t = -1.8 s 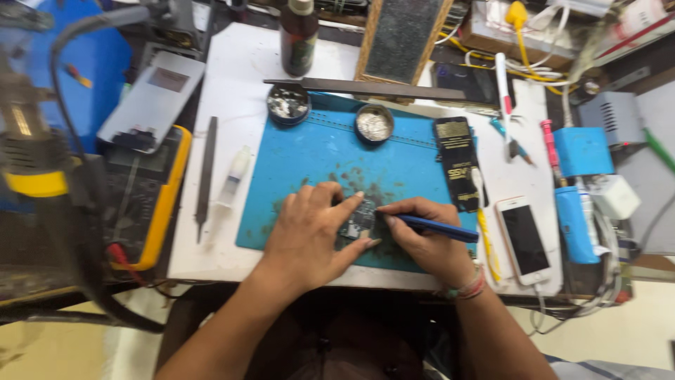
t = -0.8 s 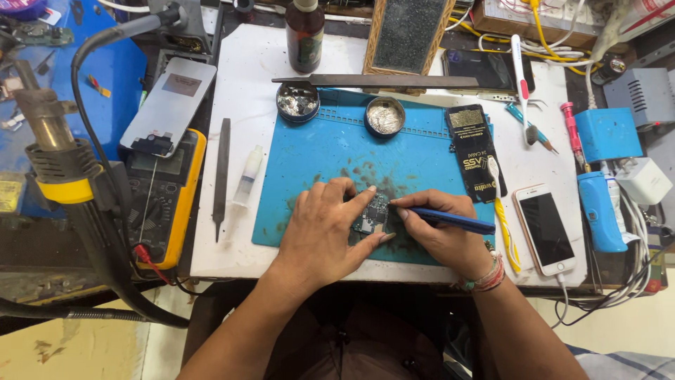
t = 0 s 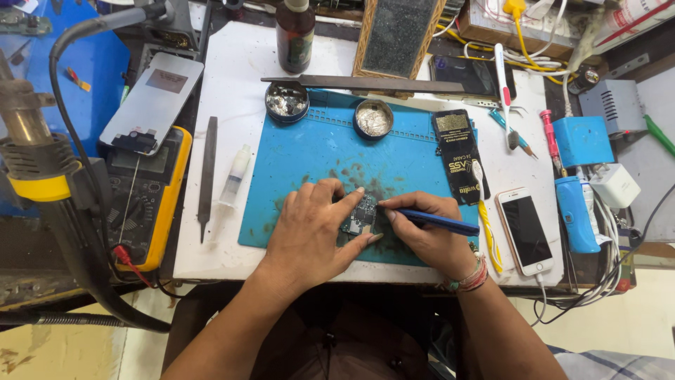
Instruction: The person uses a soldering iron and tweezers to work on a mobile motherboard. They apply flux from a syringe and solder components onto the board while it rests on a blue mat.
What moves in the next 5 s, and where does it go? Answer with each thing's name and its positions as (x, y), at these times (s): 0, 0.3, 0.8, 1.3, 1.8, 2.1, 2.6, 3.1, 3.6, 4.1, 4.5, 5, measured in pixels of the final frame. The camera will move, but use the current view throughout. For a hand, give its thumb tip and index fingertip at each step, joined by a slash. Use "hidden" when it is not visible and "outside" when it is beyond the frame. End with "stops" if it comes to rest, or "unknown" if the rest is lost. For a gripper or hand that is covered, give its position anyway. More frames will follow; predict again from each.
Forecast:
small green circuit board: (361, 215) (360, 216) (359, 215) (354, 206) (352, 202) stops
blue-handled blade tool: (432, 221) (431, 221) (432, 221) (434, 201) (424, 203) (427, 202) (428, 202) (428, 202) (426, 204) (436, 183) (425, 188) (425, 194)
left hand: (370, 240)/(356, 191) (369, 240)/(356, 191) (368, 238)/(355, 189) (361, 231)/(346, 187) (363, 222)/(350, 178) (364, 222)/(349, 179) (365, 222)/(350, 177) (364, 223)/(350, 178) (363, 224)/(351, 180) (346, 222)/(352, 179) (340, 223)/(351, 178) (340, 221)/(351, 177)
right hand: (393, 214)/(385, 205) (390, 215)/(384, 205) (389, 214)/(384, 204) (390, 199)/(386, 189) (381, 203)/(377, 194) (381, 200)/(378, 192) (383, 201)/(380, 193) (383, 202)/(378, 194) (382, 202)/(378, 193) (391, 186)/(388, 184) (378, 193)/(378, 188) (382, 197)/(380, 191)

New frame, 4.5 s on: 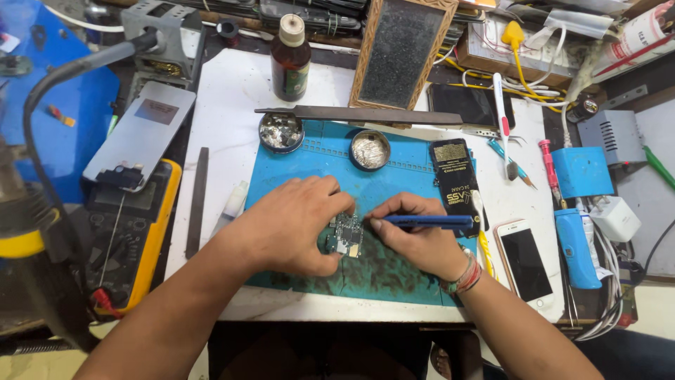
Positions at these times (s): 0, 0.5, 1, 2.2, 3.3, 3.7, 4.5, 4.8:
blue-handled blade tool: (422, 222) (423, 228) (423, 228) (423, 229) (424, 229) (422, 230) (538, 297) (514, 283)
right hand: (374, 225)/(374, 219) (378, 229)/(376, 222) (377, 230)/(376, 225) (379, 233)/(377, 227) (381, 234)/(377, 227) (379, 234)/(375, 228) (506, 289)/(547, 271) (534, 265)/(561, 246)

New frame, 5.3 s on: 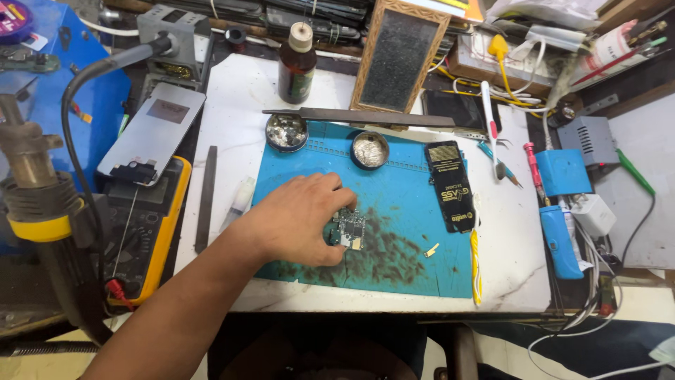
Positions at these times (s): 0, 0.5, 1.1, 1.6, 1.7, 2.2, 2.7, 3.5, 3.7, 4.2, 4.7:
blue-handled blade tool: (469, 246) (428, 223) (422, 213) (425, 223) (429, 223) (422, 227) stops
right hand: (417, 247)/(429, 237) (403, 221)/(395, 218) (384, 216)/(378, 207) (384, 213)/(380, 200) (384, 219)/(378, 208) (382, 228)/(372, 218) stops

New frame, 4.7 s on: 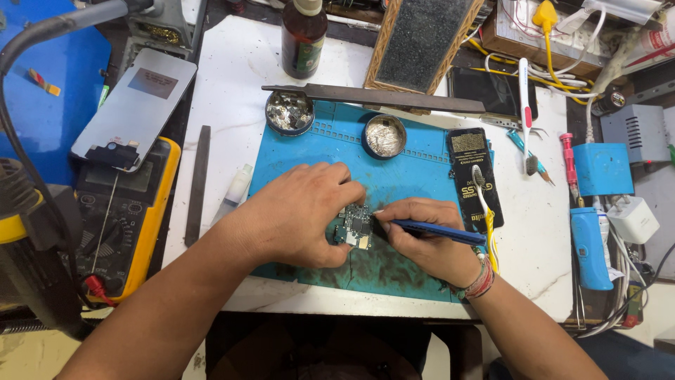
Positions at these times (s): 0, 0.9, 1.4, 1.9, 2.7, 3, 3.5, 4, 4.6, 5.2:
blue-handled blade tool: (436, 231) (434, 231) (443, 222) (440, 222) (438, 221) (433, 224) (434, 224) (429, 213) (434, 207) (429, 225)
white flux syringe: (237, 188) (237, 188) (237, 188) (237, 188) (318, 214) (333, 212) (332, 210) (331, 212) (265, 170) (329, 211)
left hand: (341, 253)/(349, 206) (342, 252)/(348, 205) (347, 256)/(354, 201) (362, 251)/(356, 203) (313, 227)/(310, 203) (326, 222)/(327, 199) (328, 221)/(323, 198) (326, 224)/(324, 200) (262, 187)/(257, 163) (316, 222)/(324, 200)
right hand: (391, 227)/(380, 216) (390, 225)/(380, 215) (399, 207)/(394, 188) (396, 208)/(395, 185) (410, 214)/(404, 198) (405, 219)/(401, 205) (405, 219)/(401, 206) (407, 211)/(397, 200) (411, 206)/(400, 194) (406, 223)/(398, 207)

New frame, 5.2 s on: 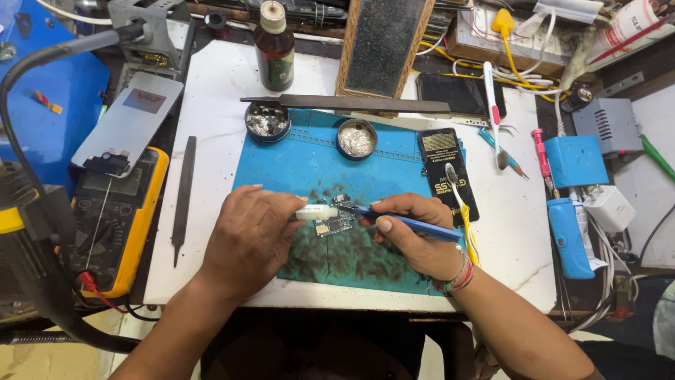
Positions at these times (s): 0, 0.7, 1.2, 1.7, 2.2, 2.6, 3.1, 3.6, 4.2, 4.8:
blue-handled blade tool: (405, 223) (401, 219) (398, 215) (396, 211) (421, 207) (416, 225) (408, 240) stops
white flux syringe: (308, 213) (306, 214) (303, 218) (307, 219) (267, 187) (236, 160) stops
left hand: (297, 223)/(301, 201) (298, 222)/(297, 205) (295, 221)/(289, 212) (292, 220)/(294, 214) (263, 199)/(257, 181) (332, 241)/(325, 205) (335, 248)/(333, 220) stops
right hand: (383, 222)/(375, 209) (379, 216)/(369, 211) (381, 210)/(368, 209) (382, 204)/(368, 206) (401, 203)/(389, 195) (389, 227)/(386, 216) (379, 239)/(379, 230) stops

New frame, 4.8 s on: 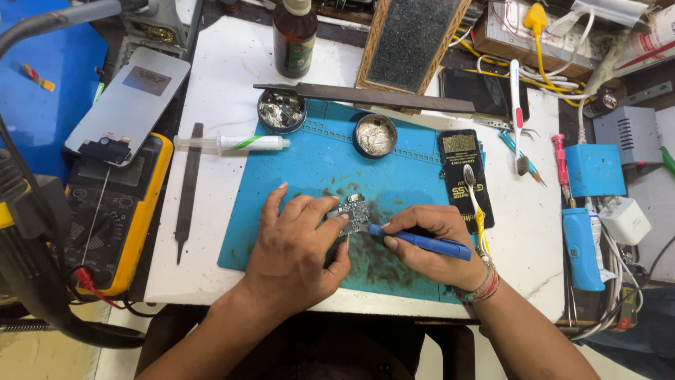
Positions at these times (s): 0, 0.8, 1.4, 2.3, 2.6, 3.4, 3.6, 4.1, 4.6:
blue-handled blade tool: (418, 241) (411, 207) stops
green soldering iron: (669, 160) (669, 160) outside (417, 278) (414, 283) (431, 278) (501, 232) (442, 264) (429, 262)
right hand: (393, 245)/(390, 234) (608, 196)/(591, 175) outside (392, 261)/(395, 256) (389, 262)/(392, 256) (402, 258)/(403, 255) (493, 222)/(487, 210) (404, 246)/(409, 245) (395, 244)/(403, 242)

